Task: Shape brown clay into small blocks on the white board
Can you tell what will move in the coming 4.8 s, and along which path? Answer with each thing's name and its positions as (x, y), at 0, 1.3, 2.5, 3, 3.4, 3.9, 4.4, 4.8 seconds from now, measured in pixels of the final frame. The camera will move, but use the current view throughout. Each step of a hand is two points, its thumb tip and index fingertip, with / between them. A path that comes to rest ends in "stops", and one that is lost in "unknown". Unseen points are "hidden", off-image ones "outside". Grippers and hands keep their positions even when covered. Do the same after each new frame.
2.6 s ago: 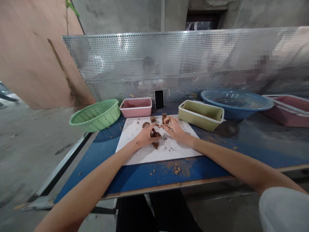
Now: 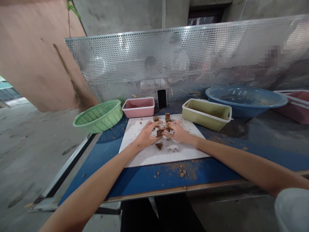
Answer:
left hand: (162, 136)/(162, 122) (164, 136)/(156, 116) (162, 133)/(164, 131) (164, 133)/(164, 131) (164, 133)/(162, 129) (163, 133)/(160, 129) stops
right hand: (161, 133)/(164, 132) (163, 135)/(162, 129) (162, 136)/(161, 127) (161, 135)/(159, 128) (161, 135)/(158, 125) (164, 136)/(156, 130) (164, 132)/(158, 130) (162, 131)/(163, 134)

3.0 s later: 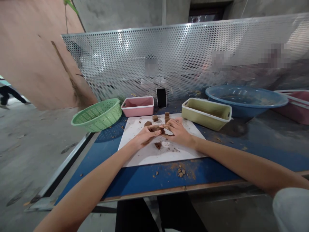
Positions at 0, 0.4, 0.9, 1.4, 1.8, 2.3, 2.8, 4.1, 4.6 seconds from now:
brown clay block: (162, 131) (160, 129) (156, 129) (155, 127) (157, 128) (157, 130) (158, 131) (158, 131) (160, 132)
left hand: (163, 132)/(163, 130) (162, 132)/(161, 128) (162, 133)/(159, 128) (161, 130)/(157, 128) (160, 131)/(157, 129) (158, 132)/(157, 129) (159, 133)/(158, 131) (161, 134)/(161, 132) (162, 134)/(162, 134)
right hand: (160, 134)/(158, 127) (160, 134)/(157, 125) (162, 135)/(154, 129) (162, 132)/(157, 129) (161, 130)/(162, 134) (161, 130)/(164, 133) (162, 127)/(165, 131) (161, 134)/(160, 127) (165, 126)/(165, 128)

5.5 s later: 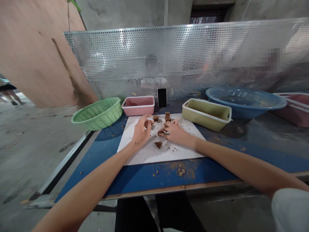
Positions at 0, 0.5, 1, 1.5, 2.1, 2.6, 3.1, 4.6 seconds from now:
left hand: (149, 121)/(152, 116) (146, 121)/(145, 113) (145, 121)/(145, 114) (146, 123)/(146, 115) (146, 123)/(146, 115) (147, 123)/(147, 115) (146, 123)/(147, 116) (148, 124)/(150, 117)

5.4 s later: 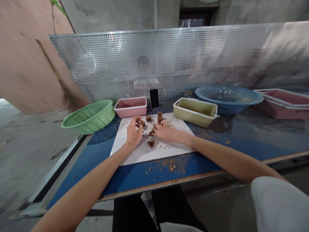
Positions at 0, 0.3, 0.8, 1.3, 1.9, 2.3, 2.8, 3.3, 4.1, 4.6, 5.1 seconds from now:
right hand: (155, 134)/(154, 135) (154, 134)/(153, 136) (152, 131)/(153, 131) (149, 135)/(151, 134) stops

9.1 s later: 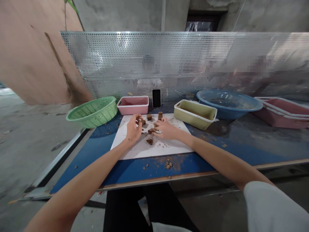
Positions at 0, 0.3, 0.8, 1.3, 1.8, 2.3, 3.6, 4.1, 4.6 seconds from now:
brown clay block: (151, 131) (152, 131) (153, 127) (151, 124) (151, 125) stops
left hand: (140, 122)/(142, 117) (140, 122)/(143, 117) (142, 121)/(144, 118) (153, 127)/(151, 121) (152, 128)/(151, 123) (153, 129)/(153, 124) (154, 130)/(152, 120) (155, 132)/(155, 123) (153, 128)/(154, 125)
right hand: (152, 133)/(155, 134) (150, 134)/(154, 132) (152, 126)/(153, 128) (152, 119)/(150, 127) (156, 120)/(157, 123) (155, 123)/(156, 126) (155, 130)/(154, 124) (155, 128)/(157, 128) (153, 128)/(157, 129)

